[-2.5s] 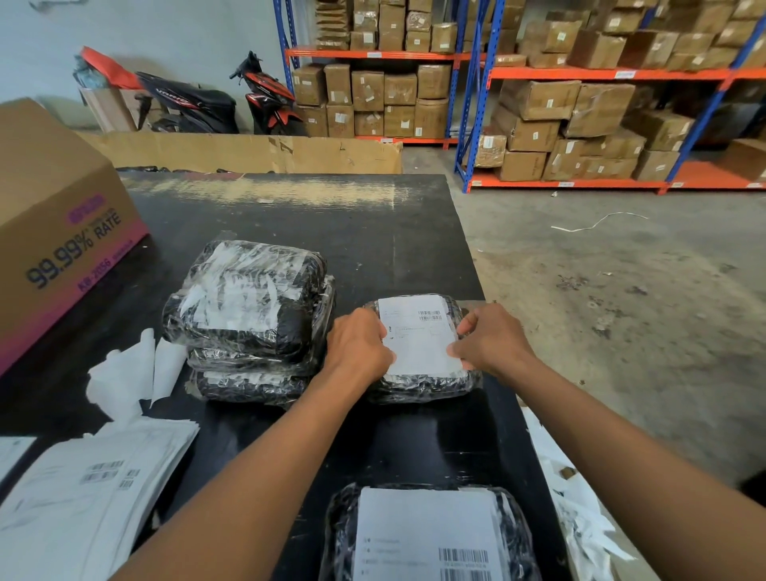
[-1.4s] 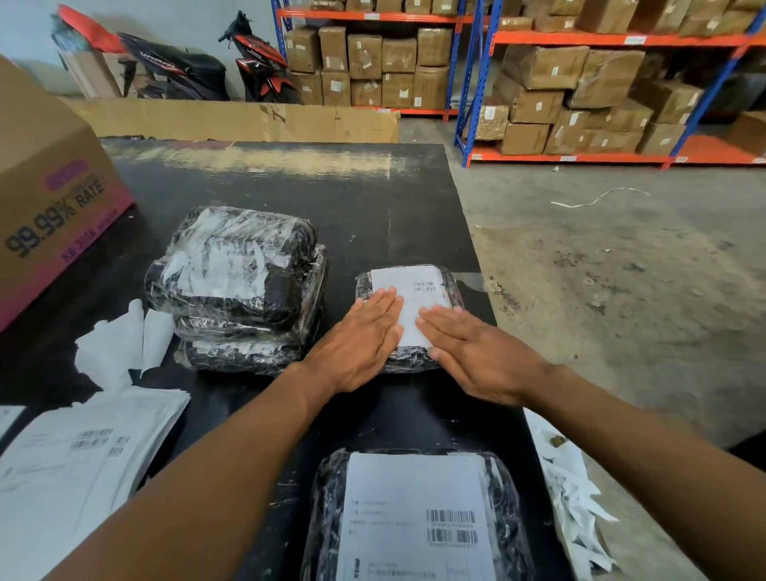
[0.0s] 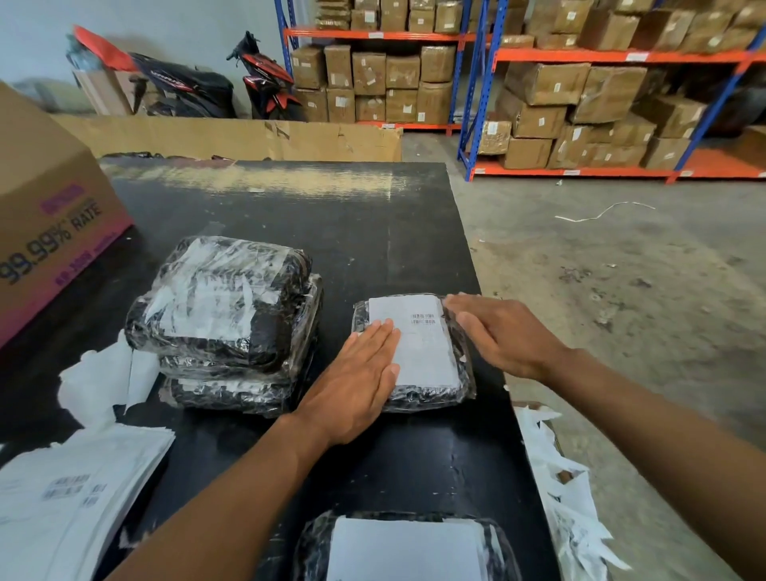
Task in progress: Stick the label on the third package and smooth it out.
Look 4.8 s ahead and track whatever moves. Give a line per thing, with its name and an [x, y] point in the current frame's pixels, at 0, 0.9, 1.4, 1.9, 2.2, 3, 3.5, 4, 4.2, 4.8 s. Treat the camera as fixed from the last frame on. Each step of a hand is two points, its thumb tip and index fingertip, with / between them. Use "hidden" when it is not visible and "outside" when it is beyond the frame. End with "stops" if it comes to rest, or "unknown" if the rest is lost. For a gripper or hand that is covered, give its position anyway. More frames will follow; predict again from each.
black plastic-wrapped package: [413, 352] [413, 352] [413, 352] [413, 352] [413, 352] [413, 352] [413, 352] [413, 352] [408, 354] [412, 326]
white shipping label: [413, 339] [413, 339] [413, 339] [413, 339] [413, 339] [413, 339] [413, 339] [413, 339] [408, 342] [412, 312]
left hand: [396, 366]/[397, 324] [395, 364]/[398, 323] [401, 378]/[406, 335] [358, 428]/[373, 381] [415, 343]/[415, 303] [415, 307]/[413, 288] [394, 305]/[390, 306] [387, 343]/[352, 317] [395, 336]/[354, 322] [391, 317]/[364, 287]
right hand: [463, 313]/[444, 303] [433, 327]/[424, 298] [434, 355]/[424, 319] [434, 353]/[425, 318] [434, 357]/[422, 321] [439, 353]/[422, 318] [432, 350]/[421, 316] [427, 345]/[426, 315] [419, 340]/[450, 320] [423, 311]/[438, 303]

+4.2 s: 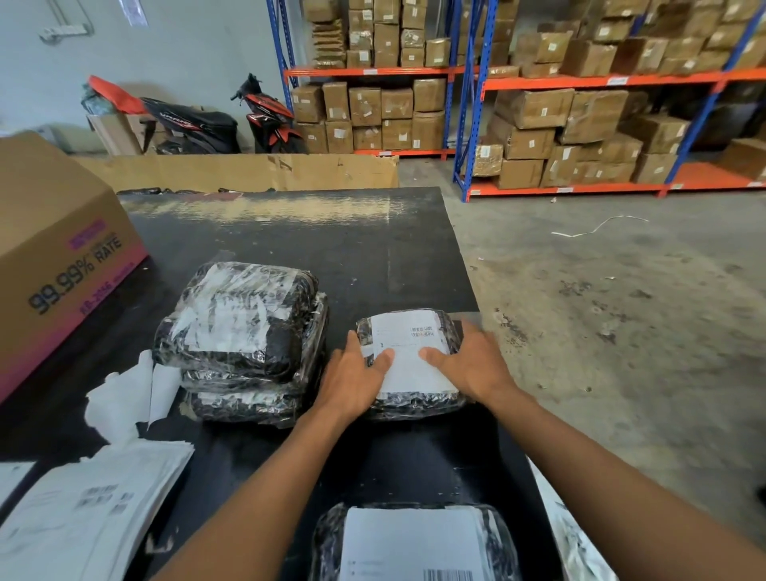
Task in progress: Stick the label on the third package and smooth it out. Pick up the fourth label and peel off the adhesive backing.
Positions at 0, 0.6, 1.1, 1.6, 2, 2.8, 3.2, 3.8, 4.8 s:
black plastic-wrapped package: [409, 364] [412, 337] [418, 323] [418, 409] outside outside outside outside outside
white shipping label: [408, 351] [410, 322] [421, 309] [424, 408] outside outside outside outside outside
white shipping label: [81, 521] [81, 521] [81, 521] [81, 521] [81, 521] [81, 521] [81, 521] [81, 521] [106, 546]
left hand: [396, 347]/[358, 337] [392, 330]/[366, 304] [397, 315]/[369, 287] [382, 396]/[333, 324] outside outside/[374, 567] outside/[307, 513] outside [28, 527]/[15, 560]
right hand: [419, 350]/[448, 332] [421, 322]/[435, 315] [436, 306]/[443, 287] [453, 379]/[457, 352] outside outside outside/[511, 571] outside [124, 521]/[109, 555]

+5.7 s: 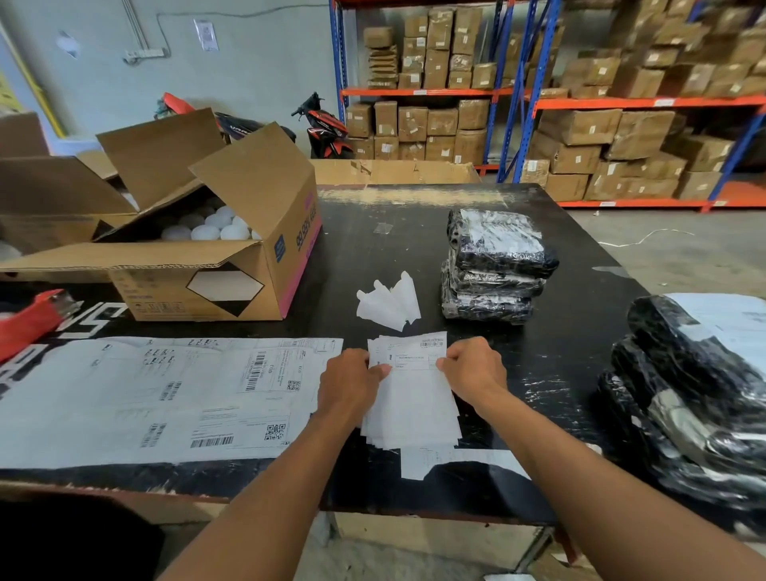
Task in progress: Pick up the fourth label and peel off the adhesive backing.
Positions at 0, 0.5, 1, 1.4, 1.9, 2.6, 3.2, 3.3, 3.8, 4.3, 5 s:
white shipping label: [410, 386] [451, 285] [528, 200] [576, 169] [585, 169] [590, 168] [546, 210] [542, 214] [508, 236] [448, 256] [379, 225]
left hand: [385, 359]/[377, 364] [409, 288]/[415, 297] [480, 213]/[484, 218] [497, 222]/[504, 225] [514, 227]/[522, 228] [520, 222]/[533, 223] [526, 219]/[540, 222] [528, 217]/[540, 220] [519, 223]/[533, 224] [448, 244]/[456, 249] [390, 232]/[381, 233]
right hand: [445, 359]/[448, 372] [480, 285]/[481, 290] [501, 242]/[506, 225] [552, 194]/[553, 181] [560, 189]/[561, 179] [561, 186]/[563, 177] [540, 206]/[561, 177] [540, 211]/[546, 195] [531, 211]/[527, 212] [477, 224]/[470, 229] [443, 235]/[430, 239]

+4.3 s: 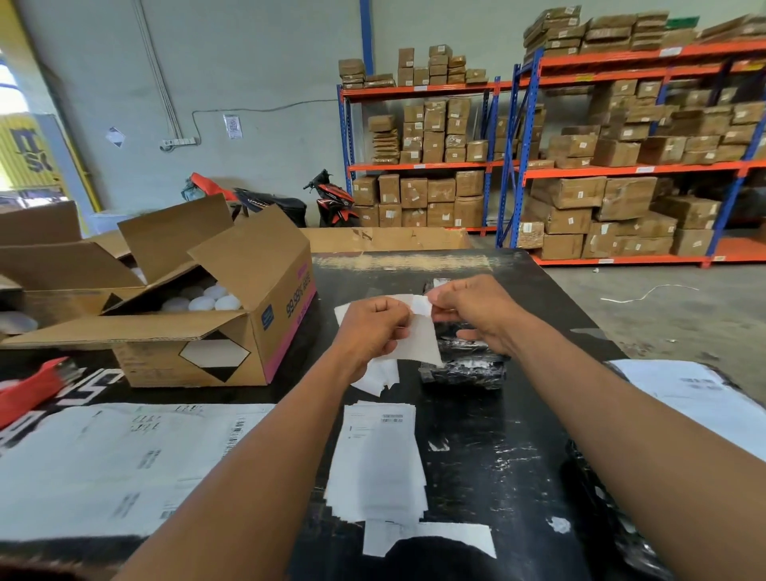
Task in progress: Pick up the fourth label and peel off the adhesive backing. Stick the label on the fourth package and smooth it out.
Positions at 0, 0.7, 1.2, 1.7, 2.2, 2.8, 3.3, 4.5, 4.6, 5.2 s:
white shipping label: [401, 328] [347, 300] [381, 272] [428, 254] [404, 274] [385, 286] [419, 274] [470, 270] [468, 277] [468, 289]
white label backing paper: hidden [315, 303] [339, 286] [304, 277] [364, 363] [389, 366] stops
left hand: [406, 316]/[413, 321] [356, 305]/[350, 306] [315, 279]/[314, 279] [280, 308]/[271, 300] [361, 365]/[356, 366] [356, 252]/[363, 277] [412, 274]/[400, 253] [445, 273]/[445, 271] [444, 277]/[441, 278] [447, 287]/[437, 287]
right hand: [428, 299]/[422, 303] [405, 306]/[393, 311] [433, 270]/[424, 275] [475, 252]/[466, 255] [426, 256]/[419, 261] [408, 267]/[404, 277] [443, 338]/[432, 326] [493, 268]/[492, 265] [492, 275]/[491, 272] [490, 286]/[501, 275]

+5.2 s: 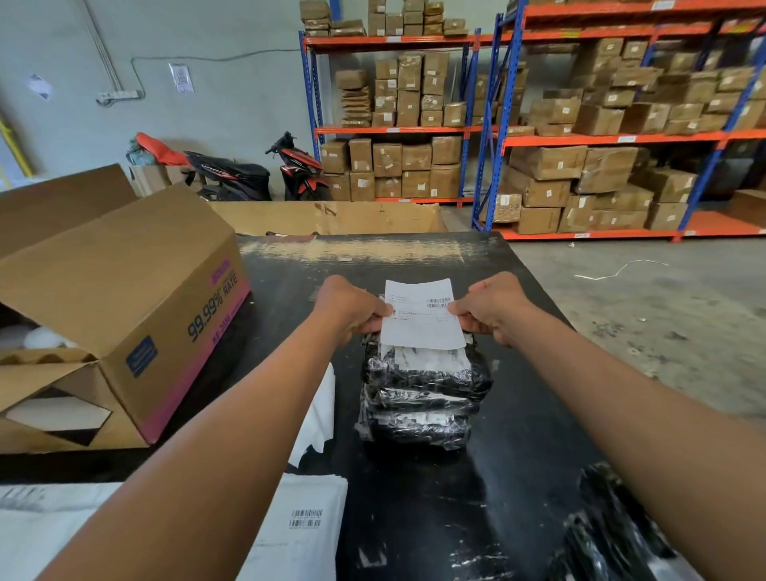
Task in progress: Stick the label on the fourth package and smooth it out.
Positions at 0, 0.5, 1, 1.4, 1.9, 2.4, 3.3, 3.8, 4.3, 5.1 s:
white shipping label: [421, 314] [423, 320] [422, 322] [421, 323] [421, 329] stops
left hand: [392, 312]/[380, 310] [390, 314]/[376, 310] [394, 316]/[373, 308] [389, 319]/[373, 318] [396, 322]/[379, 322] [389, 330]/[373, 324] [407, 328]/[412, 304] stops
right hand: [451, 310]/[467, 294] [453, 316]/[470, 304] [451, 318]/[461, 317] [452, 322]/[463, 321] [451, 324]/[466, 316] [450, 330]/[463, 313] [455, 294]/[449, 302] [438, 302]/[427, 297] [469, 332]/[449, 314] [479, 331]/[466, 323]

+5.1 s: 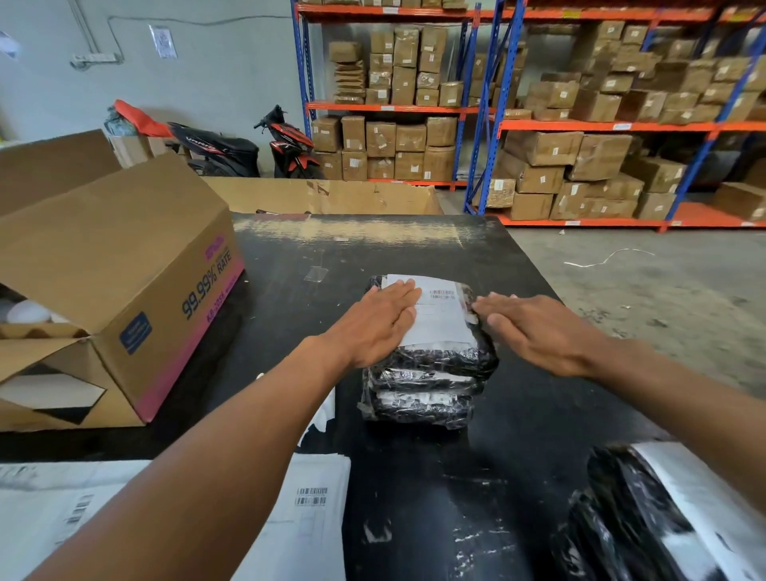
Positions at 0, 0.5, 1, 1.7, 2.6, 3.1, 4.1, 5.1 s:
left hand: [412, 308]/[418, 285] [415, 310]/[419, 284] [413, 311]/[419, 286] [413, 311]/[418, 285] [370, 383]/[394, 344] [402, 313]/[423, 292] [422, 281]/[433, 269] [402, 288]/[379, 265]
right hand: [489, 312]/[473, 304] [481, 342]/[457, 301] [440, 355]/[422, 315] [441, 320]/[434, 291] [442, 328]/[432, 295] [444, 326]/[434, 293] [444, 324]/[435, 292] [444, 315]/[438, 295]

